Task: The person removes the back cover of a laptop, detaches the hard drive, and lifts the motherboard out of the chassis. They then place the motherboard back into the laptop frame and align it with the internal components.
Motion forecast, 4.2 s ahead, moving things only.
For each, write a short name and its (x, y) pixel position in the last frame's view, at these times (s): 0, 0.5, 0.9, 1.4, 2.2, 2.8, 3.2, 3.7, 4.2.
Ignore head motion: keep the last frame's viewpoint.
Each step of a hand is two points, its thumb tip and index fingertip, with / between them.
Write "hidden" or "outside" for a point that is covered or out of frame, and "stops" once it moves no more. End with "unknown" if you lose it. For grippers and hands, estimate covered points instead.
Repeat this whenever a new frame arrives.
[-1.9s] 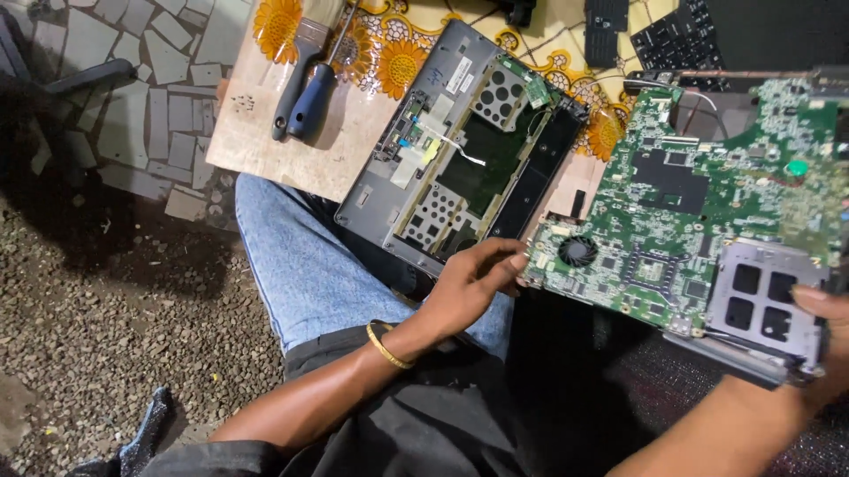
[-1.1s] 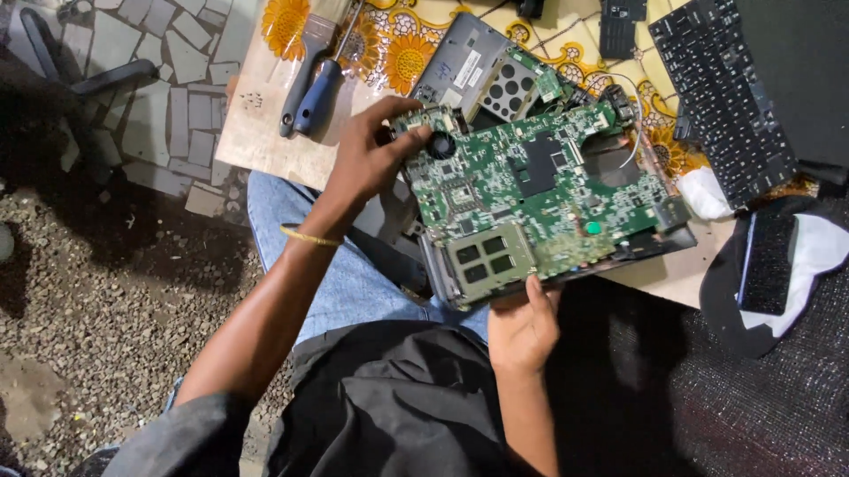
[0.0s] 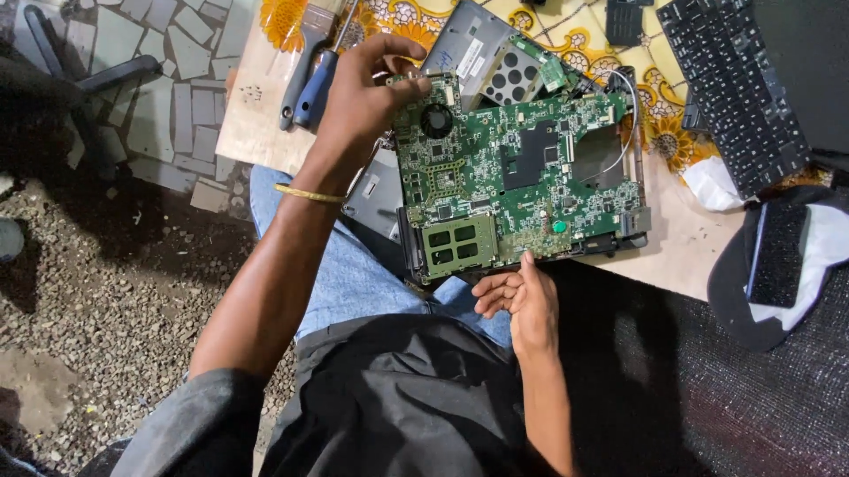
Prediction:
green laptop motherboard: (515, 179) (512, 177) (510, 165) (533, 177) (609, 202) (636, 158) (630, 147) (632, 121) (631, 118)
dark laptop bottom chassis with metal drive cage: (524, 192) (522, 187) (517, 182) (522, 185) (442, 196) (492, 172) (498, 170) (508, 169) (508, 169)
left hand: (425, 86)/(422, 58) (427, 92)/(427, 64) (416, 79)/(408, 63) (423, 89)/(425, 74) (453, 85)/(452, 43) (399, 223)/(394, 233) (400, 223)/(400, 210) (402, 218)/(411, 198) (402, 218)/(410, 197)
right hand: (529, 254)/(479, 289) (520, 254)/(481, 286) (522, 261)/(483, 286) (522, 262)/(487, 276) (666, 284)/(686, 243) (700, 247)/(697, 233) (677, 232)/(682, 215) (674, 196)/(697, 193) (669, 196)/(686, 196)

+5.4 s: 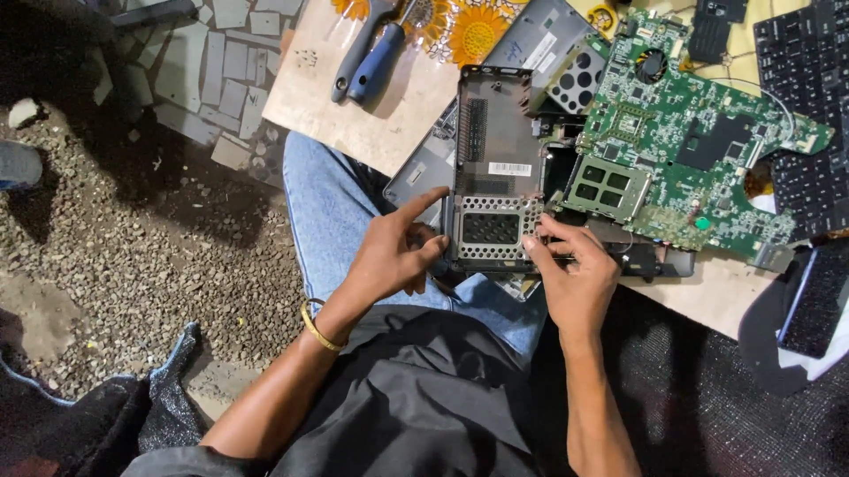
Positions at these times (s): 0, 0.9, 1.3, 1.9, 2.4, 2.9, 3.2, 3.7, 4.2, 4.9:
left hand: (442, 244)/(451, 194) (437, 239)/(425, 195) (443, 236)/(432, 191) (447, 233)/(441, 186) (441, 231)/(445, 199) (442, 252)/(451, 212) (439, 236)/(448, 207) (451, 245)/(441, 205) (519, 265)/(529, 217) (503, 272)/(530, 208)
right hand: (529, 238)/(544, 216) (544, 234)/(554, 222) (530, 235)/(541, 219) (530, 228)/(538, 224) (537, 227)/(538, 228) (544, 226)/(552, 223) (538, 226)/(545, 228) (533, 227)/(541, 228) (537, 225)/(545, 225) (546, 237)/(546, 220)

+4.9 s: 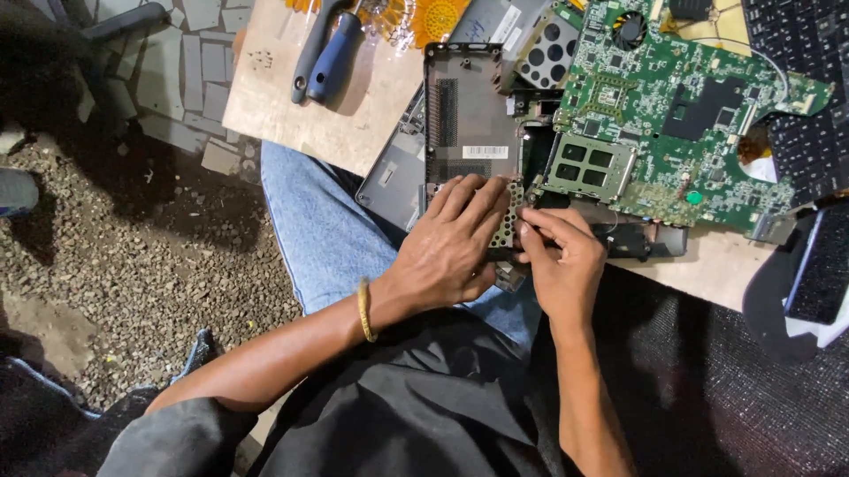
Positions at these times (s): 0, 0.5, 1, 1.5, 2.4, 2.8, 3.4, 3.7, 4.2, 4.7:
left hand: (485, 268)/(506, 198) (487, 258)/(503, 207) (488, 266)/(502, 210) (491, 297)/(508, 225) (447, 266)/(414, 212) (429, 237)/(414, 197) (452, 241)/(429, 193) (448, 241)/(427, 181) (505, 251)/(518, 209) (525, 261)/(518, 203)
right hand: (526, 227)/(524, 210) (521, 221)/(520, 211) (528, 227)/(525, 211) (527, 221)/(531, 205) (528, 222)/(518, 200) (576, 228)/(577, 213) (545, 216)/(542, 195) (531, 213)/(537, 193) (527, 212)/(535, 192) (538, 211)/(536, 200)

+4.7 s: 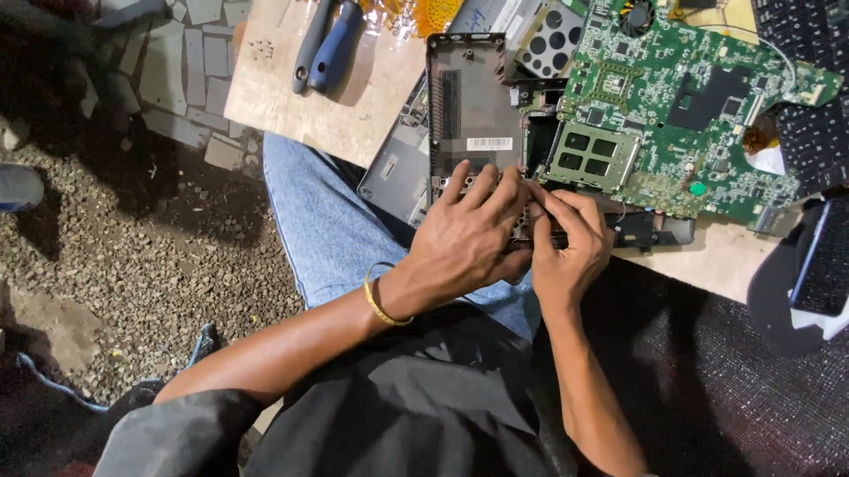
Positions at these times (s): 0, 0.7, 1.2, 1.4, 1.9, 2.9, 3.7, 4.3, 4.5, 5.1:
left hand: (526, 252)/(519, 193) (527, 261)/(516, 188) (512, 262)/(521, 182) (443, 233)/(431, 189) (432, 215)/(422, 196) (448, 233)/(429, 194) (498, 236)/(499, 205) (512, 259)/(504, 201) (514, 263)/(503, 184) (517, 253)/(492, 168)
right hand: (539, 201)/(537, 191) (527, 213)/(533, 189) (582, 222)/(582, 206) (652, 237)/(645, 224) (512, 217)/(529, 204) (515, 210)/(541, 196) (510, 207)/(537, 190) (624, 228)/(626, 215) (689, 236)/(699, 232) (757, 207)/(747, 207)

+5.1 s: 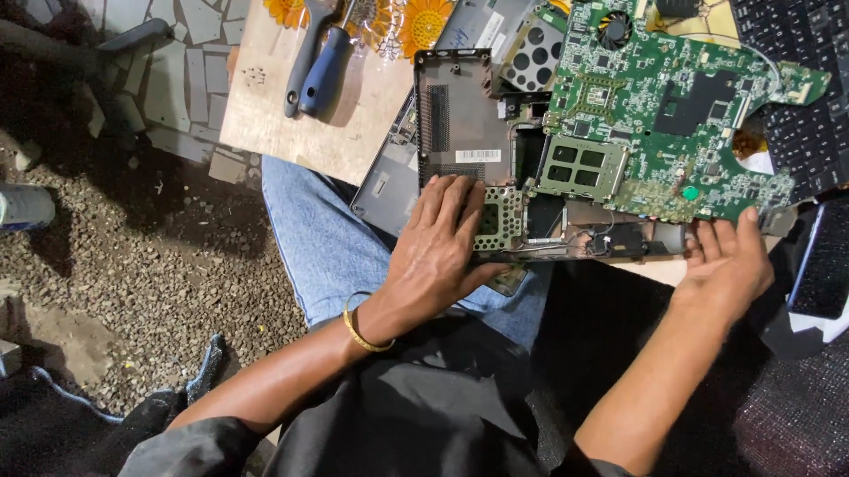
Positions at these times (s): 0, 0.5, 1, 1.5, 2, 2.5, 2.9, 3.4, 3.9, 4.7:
green laptop motherboard: (661, 118) (663, 121) (662, 119) (666, 121) (684, 110) (667, 94) (692, 95) (712, 103) (707, 108) (684, 247)
left hand: (508, 268)/(481, 186) (529, 217)/(514, 160) (540, 190)/(514, 159) (581, 32)/outside (571, 28)/outside outside (559, 13)/outside (533, 42)/(546, 15) (539, 49)/(532, 40) (500, 203)/(502, 152)
right hand: (749, 215)/(741, 213) (723, 205)/(720, 217) (729, 202)/(730, 203) (728, 206)/(728, 208) (771, 196)/(776, 199) (737, 182)/(741, 178) (783, 175)/(800, 165) (804, 153)/outside (785, 163)/outside (815, 261)/outside

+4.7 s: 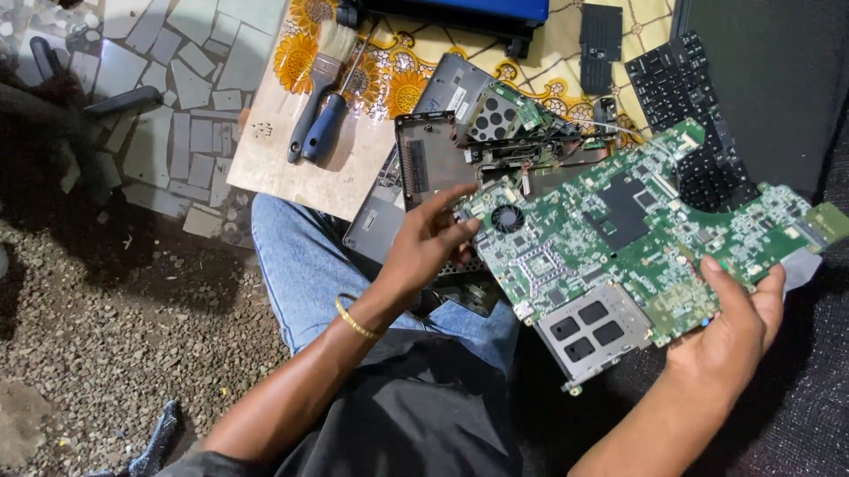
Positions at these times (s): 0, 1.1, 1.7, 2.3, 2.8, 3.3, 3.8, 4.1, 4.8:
green laptop motherboard: (617, 252) (635, 266) (609, 169) (542, 192) (524, 180) (508, 180) (526, 174) (526, 166) (521, 170)
left hand: (477, 223)/(476, 187) (514, 317)/(557, 293) (475, 202)/(475, 216) (448, 187)/(435, 209) (433, 163)/(438, 160) (417, 158)/(426, 157) (438, 163)/(424, 174) (437, 152)/(433, 159) (425, 169)/(420, 143)
right hand: (713, 263)/(779, 263) (813, 301)/(795, 244) (740, 212)/(733, 205) (651, 218)/(655, 220) (624, 212)/(619, 224) (609, 219)/(597, 223) (619, 211)/(616, 205) (619, 195)/(616, 187) (612, 199)/(609, 191)

